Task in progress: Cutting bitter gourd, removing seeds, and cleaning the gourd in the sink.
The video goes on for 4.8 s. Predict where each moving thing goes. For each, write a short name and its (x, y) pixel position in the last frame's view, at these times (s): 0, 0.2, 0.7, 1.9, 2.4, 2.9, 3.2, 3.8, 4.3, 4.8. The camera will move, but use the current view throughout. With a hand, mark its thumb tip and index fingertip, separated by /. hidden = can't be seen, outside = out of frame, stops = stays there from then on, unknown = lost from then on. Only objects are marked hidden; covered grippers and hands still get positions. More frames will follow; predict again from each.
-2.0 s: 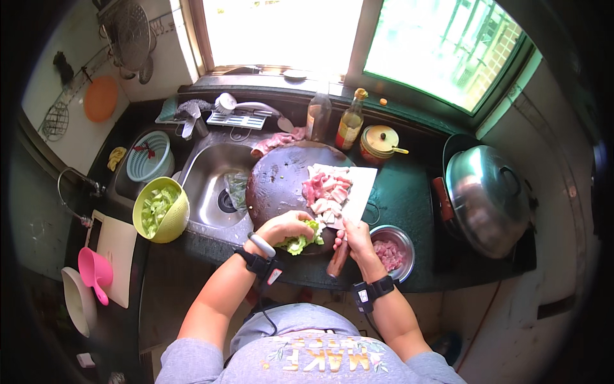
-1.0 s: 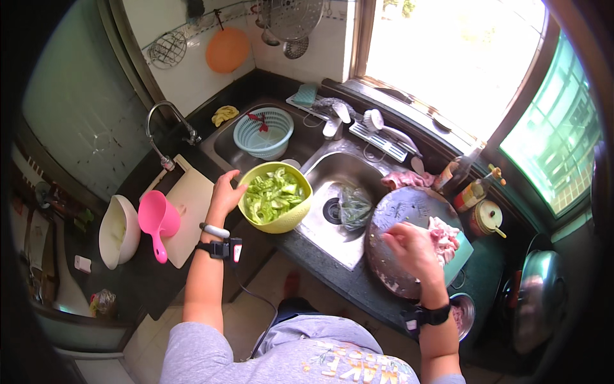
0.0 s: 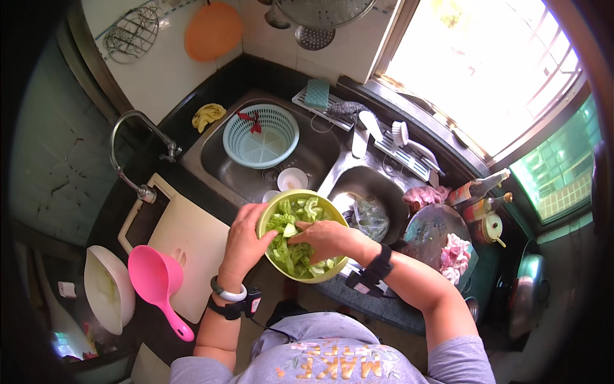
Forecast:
yellow-green plastic bowl: (303, 235) (302, 236) (322, 220) (297, 211) (291, 225) (288, 231) (289, 231) (282, 231) stops
bitter gourd slices: (298, 238) (293, 240) (318, 223) (300, 212) (293, 226) (289, 230) (292, 231) (286, 231) stops
clear plastic bag with green scraps: (369, 218) (369, 218) (369, 218) (361, 218) (320, 156) (270, 149) stops
left hand: (271, 231)/(263, 201) (278, 251)/(273, 231) (294, 237)/(296, 214) (271, 233)/(269, 207) (265, 249)/(262, 223) (263, 254)/(259, 229) (262, 253)/(261, 227) (257, 251)/(257, 229) stops
right hand: (314, 257)/(293, 245) (315, 251)/(307, 242) (321, 244)/(297, 226) (364, 228)/(372, 214) (326, 166)/(333, 144) (302, 150)/(302, 146) (368, 152)/(374, 151) (358, 155)/(348, 157) (361, 217)/(360, 217) (369, 229)/(369, 231)

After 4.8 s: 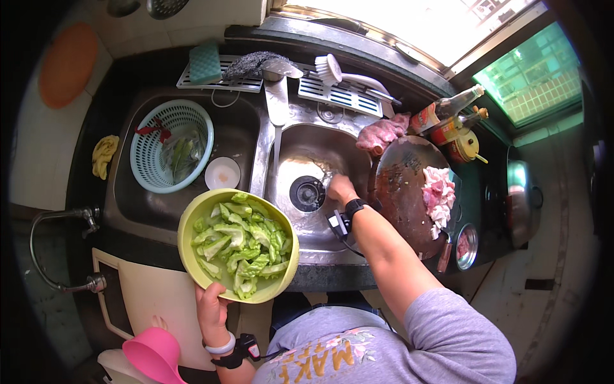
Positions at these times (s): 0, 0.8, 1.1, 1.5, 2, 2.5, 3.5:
metal sink drain strainer: (307, 193) (308, 193) (306, 194) (306, 194) (306, 194) (307, 182) (464, 277)
left hand: (221, 287)/(210, 260) (221, 287)/(209, 259) (221, 287)/(209, 260) (223, 286)/(212, 259) (221, 285)/(210, 258) (221, 278)/(209, 258) (170, 294)/(174, 271)
right hand: (331, 186)/(333, 186) (319, 193)/(317, 189) (320, 184)/(316, 180) (307, 168)/(306, 161) (320, 140)/(317, 133) (313, 179)/(316, 173) (462, 272)/(459, 252)

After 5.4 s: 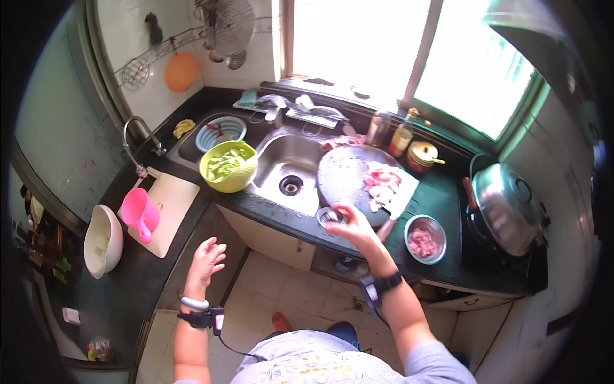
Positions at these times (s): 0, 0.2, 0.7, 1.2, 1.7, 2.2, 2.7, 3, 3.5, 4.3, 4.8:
yellow-green plastic bowl: (228, 166) (228, 166) (227, 168) (227, 170) (237, 160) (236, 156) (241, 154) (241, 155) (244, 150) (235, 150) (235, 149)
bitter gourd slices: (226, 164) (226, 164) (227, 169) (229, 174) (238, 166) (231, 156) (243, 153) (248, 165) (249, 175) (285, 181) (285, 181)
metal sink drain strainer: (330, 217) (285, 183) (291, 193) (290, 197) (267, 151) (267, 151) hidden hidden hidden hidden hidden
left hand: (223, 246)/(216, 239) (215, 216)/(206, 214) (211, 185)/(212, 188) (211, 189)/(214, 184) (219, 177)/(222, 172) (220, 170)/(222, 164) (224, 168)/(228, 160) (224, 169)/(228, 162) (225, 162)/(229, 155) (219, 162)/(221, 156) (219, 162)/(216, 154)
right hand: (327, 229)/(332, 208) (286, 188)/(296, 179) (294, 194)/(298, 190) (292, 198)/(295, 198) (269, 114)/(274, 107) (244, 155)/(227, 134) (252, 154)/(242, 142) (279, 152)/(273, 139) (255, 175)/(232, 166) (267, 144)/(258, 134) (243, 178)/(238, 178)

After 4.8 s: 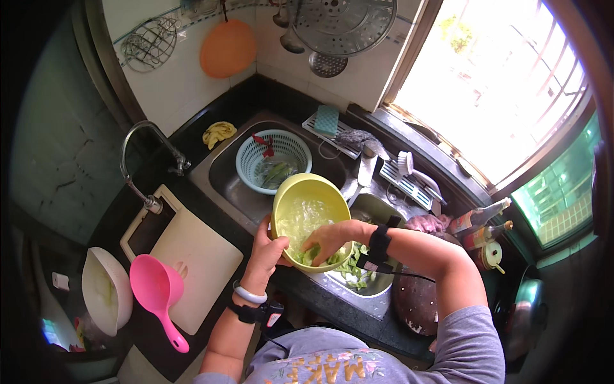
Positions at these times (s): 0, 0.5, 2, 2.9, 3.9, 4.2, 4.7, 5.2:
yellow-green plastic bowl: (311, 222) (305, 206) (301, 183) (319, 196) (184, 256) (236, 186) (254, 123) (269, 102)
clear plastic bag with green scraps: (275, 174) (275, 174) hidden hidden (271, 167) (258, 137) (243, 137) hidden
left hand: (285, 240)/(277, 213) (279, 235)/(270, 207) (257, 202)/(237, 180) (263, 221)/(247, 209) (185, 316)/(176, 294) (225, 237)/(229, 227) (237, 147)/(242, 149) (251, 113)/(259, 118)
right hand: (315, 265)/(303, 250) (348, 228)/(340, 218) (269, 233)/(274, 224) (281, 245)/(284, 242) (277, 167)/(278, 154) (270, 142)/(273, 127) (336, 192)/(339, 174) (361, 294)/(363, 289)

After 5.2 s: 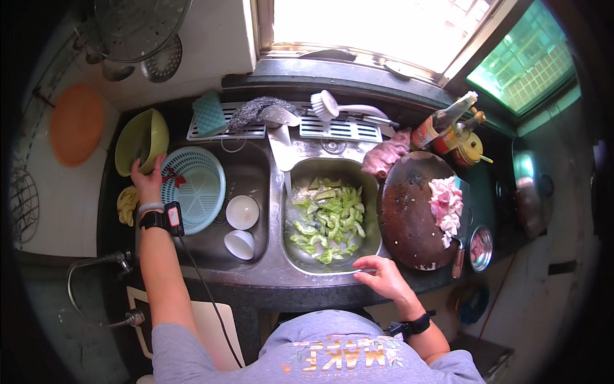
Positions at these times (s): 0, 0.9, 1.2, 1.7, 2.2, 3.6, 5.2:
yellow-green plastic bowl: (141, 143) (152, 164) (152, 164) (152, 164) (152, 164) (152, 164) hidden
left hand: (140, 159)/(152, 154) (224, 173)/(229, 171) (272, 166)/(276, 163) (263, 177)/(268, 191) (273, 200)/(287, 219) (273, 159)/(246, 132) outside
right hand: (356, 274)/(355, 265) (275, 195)/(272, 186) (323, 228)/(321, 222) (510, 243)/(508, 239) (458, 189)/(457, 202) (382, 262)/(382, 258) outside

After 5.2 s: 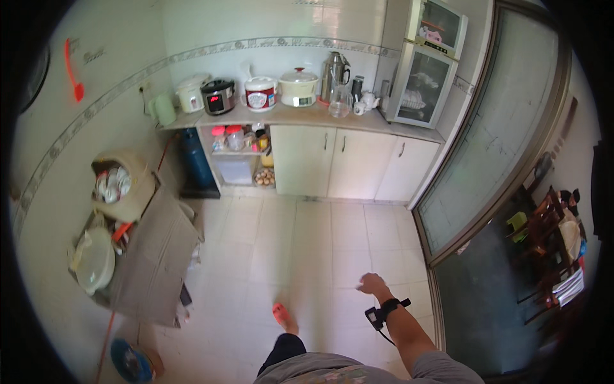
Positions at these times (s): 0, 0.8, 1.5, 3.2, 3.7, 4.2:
cream cabinet door with handle: (302, 161) (302, 161) (282, 181) hidden hidden hidden
left hand: (204, 341)/(190, 336) (262, 185)/(252, 183) (273, 171)/(268, 179) unknown
right hand: (357, 289)/(360, 286) (331, 163)/(335, 159) (334, 163)/(333, 158) (340, 130)/(340, 126) (338, 129)/(338, 124) (328, 127)/(328, 120)

